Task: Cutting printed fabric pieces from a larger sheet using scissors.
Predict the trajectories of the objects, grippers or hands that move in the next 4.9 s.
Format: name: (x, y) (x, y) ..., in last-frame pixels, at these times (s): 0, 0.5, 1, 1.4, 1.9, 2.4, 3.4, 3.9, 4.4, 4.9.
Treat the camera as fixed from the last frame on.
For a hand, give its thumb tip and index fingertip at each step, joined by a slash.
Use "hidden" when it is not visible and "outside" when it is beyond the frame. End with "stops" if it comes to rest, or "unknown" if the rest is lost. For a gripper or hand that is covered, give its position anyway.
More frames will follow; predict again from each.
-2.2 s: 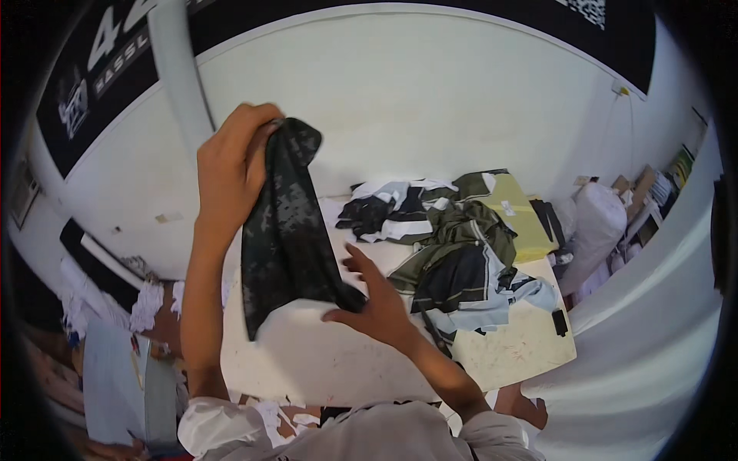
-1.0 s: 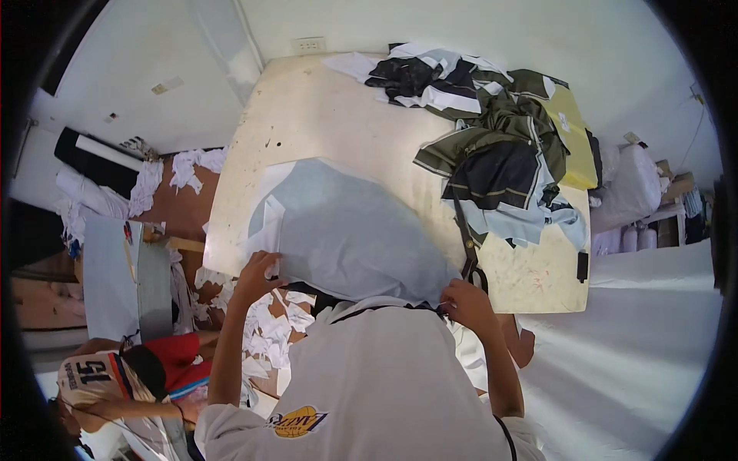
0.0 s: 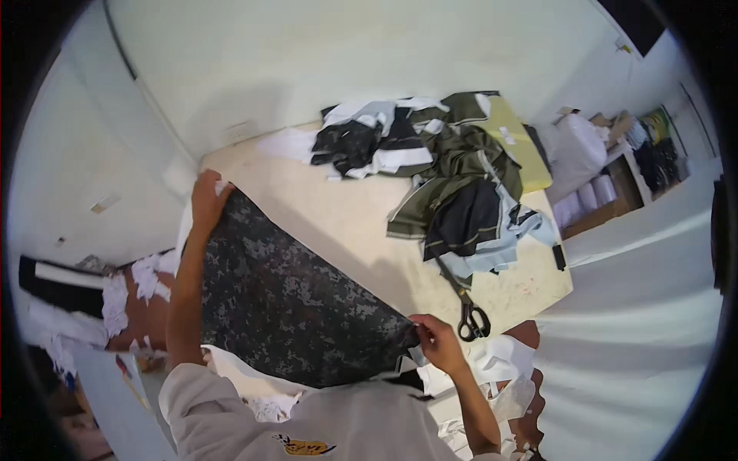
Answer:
dark camouflage fabric piece: (288, 297) (332, 258) (336, 240) stops
large black scissors: (468, 308) (463, 296) (470, 320) (457, 383) (422, 387) (425, 387) (424, 379) (416, 370) (400, 364) (389, 359)
left hand: (226, 184)/(215, 180) (321, 276)/(310, 252) (375, 366)/(374, 350) (382, 374)/(381, 359) (379, 372)/(377, 357) (380, 372)/(377, 357) (384, 376)/(385, 363) (386, 376)/(387, 366) stops
right hand: (421, 330)/(412, 319) (465, 316)/(470, 301) (479, 348)/(481, 335) (468, 405)/(472, 408) (429, 406)/(442, 408) (429, 404)/(442, 405) (430, 395)/(446, 393) (423, 387)/(436, 387) (402, 372)/(416, 379) (384, 362)/(399, 366)

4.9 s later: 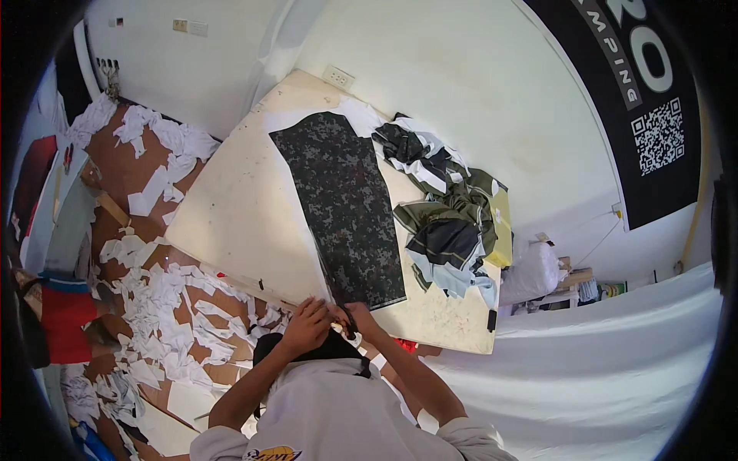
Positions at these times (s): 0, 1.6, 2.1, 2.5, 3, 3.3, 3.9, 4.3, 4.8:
dark camouflage fabric piece: (345, 207) (345, 207) (345, 207) (345, 207) (345, 207) (345, 207) (345, 207) (345, 207) (325, 212)
large black scissors: (340, 305) (319, 242) (316, 222) (319, 208) (313, 196) (305, 189) (298, 179) (300, 181) (374, 246)
left hand: (327, 328)/(331, 319) (330, 328)/(331, 316) (331, 325)/(333, 317) (333, 326)/(334, 317) (331, 327)/(332, 320) (332, 326)/(332, 320) (331, 326)/(333, 318) (321, 306)/(329, 300) (324, 249)/(324, 225)
right hand: (333, 307)/(341, 320) (305, 236)/(319, 255) (306, 222)/(321, 239) (311, 211)/(330, 226) (307, 200)/(326, 212) (300, 194)/(318, 206) (290, 179)/(307, 195) (295, 188)/(314, 199) (367, 274)/(378, 275)

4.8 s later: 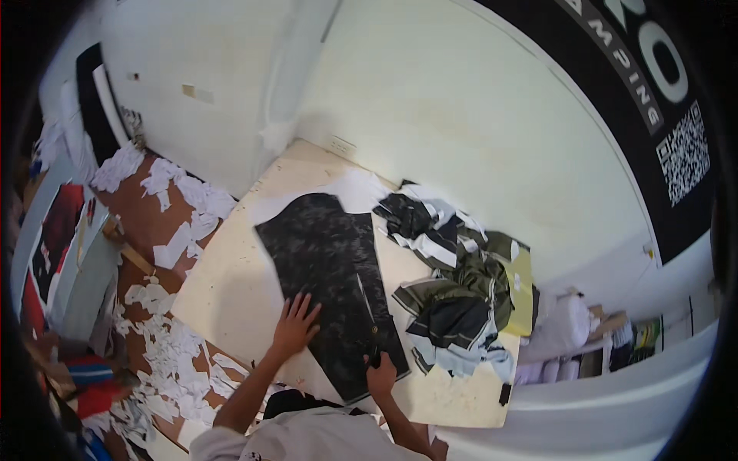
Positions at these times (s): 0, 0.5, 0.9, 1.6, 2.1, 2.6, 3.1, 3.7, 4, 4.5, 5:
dark camouflage fabric piece: (330, 288) (312, 321) (313, 261) (278, 264) stops
large black scissors: (372, 328) (378, 299) (388, 235) (315, 393) (293, 371) (294, 374) (297, 366) (297, 348) (297, 342) stops
white fabric offcut strip: hidden hidden (234, 266) (222, 300) (222, 300) (222, 300) (222, 300) (225, 311) stops
left hand: (319, 331)/(320, 308) (281, 283)/(284, 261) (268, 226)/(258, 204) (258, 352)/(259, 334) (258, 357)/(261, 340) (257, 357)/(260, 338) (257, 359)/(261, 342) (260, 361)/(260, 354) (259, 360)/(260, 353) (259, 360)/(259, 354) (261, 364)/(259, 360)
right hand: (363, 356)/(376, 357) (378, 331)/(387, 330) (391, 266)/(399, 264) (316, 421)/(327, 421) (295, 391)/(304, 399) (293, 395)/(309, 404) (296, 384)/(313, 394) (303, 369)/(319, 374) (305, 360)/(320, 364) (296, 365)/(313, 368) (298, 362)/(317, 366)

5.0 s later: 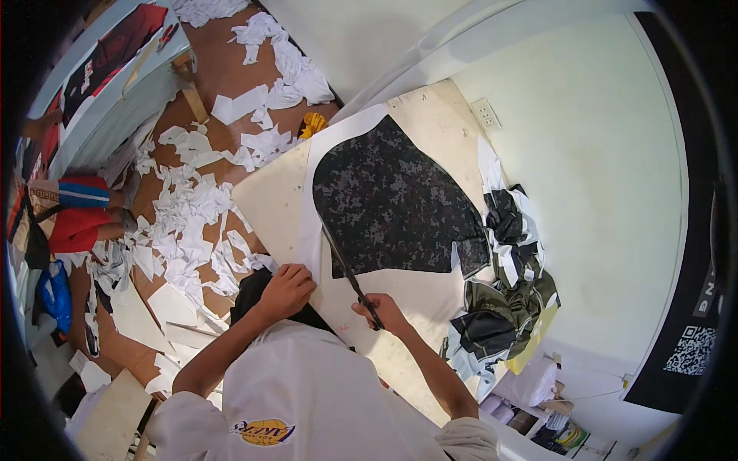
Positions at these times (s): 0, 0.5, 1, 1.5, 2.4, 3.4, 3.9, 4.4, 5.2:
large black scissors: (354, 282) (346, 278) (332, 276) (313, 272) (288, 253) (265, 234) (279, 218) (296, 206) (319, 191)
white fabric offcut strip: (309, 234) (305, 222) (302, 215) (300, 198) (299, 172) (297, 180) (300, 177) stops
left hand: (311, 292)/(311, 287) (301, 293)/(303, 287) (288, 294)/(291, 288) (267, 298)/(272, 291) (219, 291)/(228, 289) (198, 297)/(203, 295) (205, 299)/(207, 298) (215, 297)/(215, 297) (237, 297)/(241, 294)
right hand: (350, 305)/(364, 316) (342, 304)/(357, 314) (322, 297)/(335, 313) (299, 289)/(308, 306) (268, 271)/(271, 292) (245, 242)/(237, 262) (263, 223)/(255, 245) (283, 208)/(276, 235) (313, 192)/(308, 214)

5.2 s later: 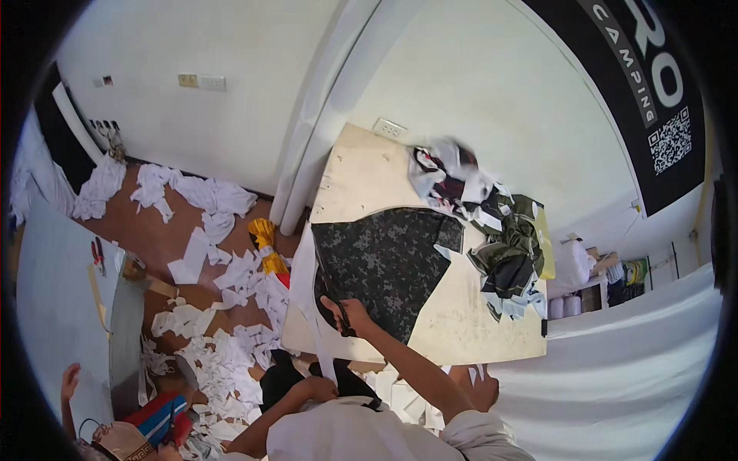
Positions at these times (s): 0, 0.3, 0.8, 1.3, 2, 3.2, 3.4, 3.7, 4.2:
dark camouflage fabric piece: (381, 265) (381, 265) (381, 265) (381, 265) (398, 281) (531, 266) stops
large black scissors: (332, 297) (329, 290) (327, 292) (387, 318) (458, 343) (481, 317) (482, 317) (478, 323) (478, 323)
white fabric offcut strip: (304, 294) (303, 294) (299, 338) hidden hidden hidden hidden hidden hidden
red and black jersey panel with honeycomb print and logo: hidden (436, 180) (436, 180) (436, 180) (436, 180) (447, 226) (400, 277) (384, 304) (362, 284)
red and black striped jersey panel with white lettering: hidden (456, 169) (456, 169) (456, 169) (456, 169) (474, 186) (454, 245) (447, 287) (467, 266)
left hand: (336, 402)/(334, 398) (335, 403)/(333, 399) (329, 392)/(329, 384) (283, 307)/(267, 292) (390, 291)/(380, 262) (445, 280)/(442, 278) (401, 348)/(397, 344) (395, 356)/(385, 349) (302, 312)/(302, 312)
right hand: (328, 301)/(336, 316) (320, 293)/(333, 310) (318, 293)/(330, 309) (370, 335)/(379, 345) (438, 353)/(437, 364) (466, 322)/(466, 328) (468, 323)/(469, 330) (453, 323)/(465, 311) (513, 254)/(514, 250)

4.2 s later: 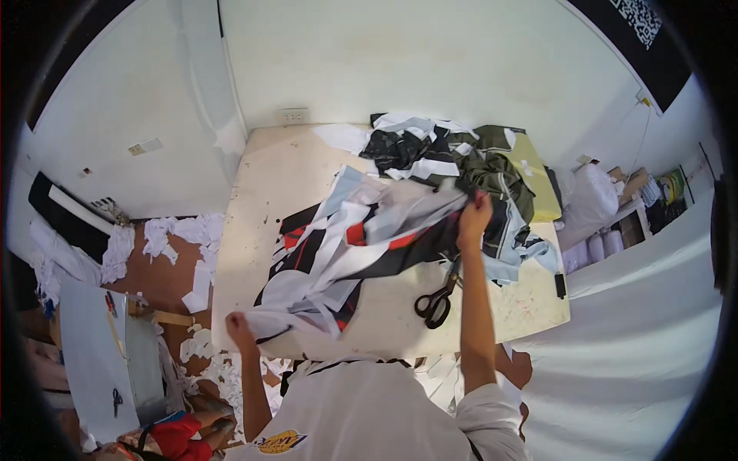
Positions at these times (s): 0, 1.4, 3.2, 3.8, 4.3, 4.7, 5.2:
red and black jersey panel with honeycomb print and logo: (309, 277) (314, 262) (367, 280) (369, 291) (361, 291) (379, 301) (356, 261)
red and black striped jersey panel with white lettering: (409, 230) (432, 153) stops
left hand: (239, 313)/(241, 314) (199, 328)/(196, 321) (429, 387)/(428, 315) (339, 301)/(335, 294) (347, 311)/(341, 298) (270, 314)/(273, 310) (267, 274)/(268, 266)
right hand: (469, 199)/(469, 194) (380, 194)/(374, 191) (424, 290)/(408, 272) (426, 278)/(421, 270) (383, 298)/(386, 292) (504, 299)/(512, 299) (420, 167)/(419, 159)

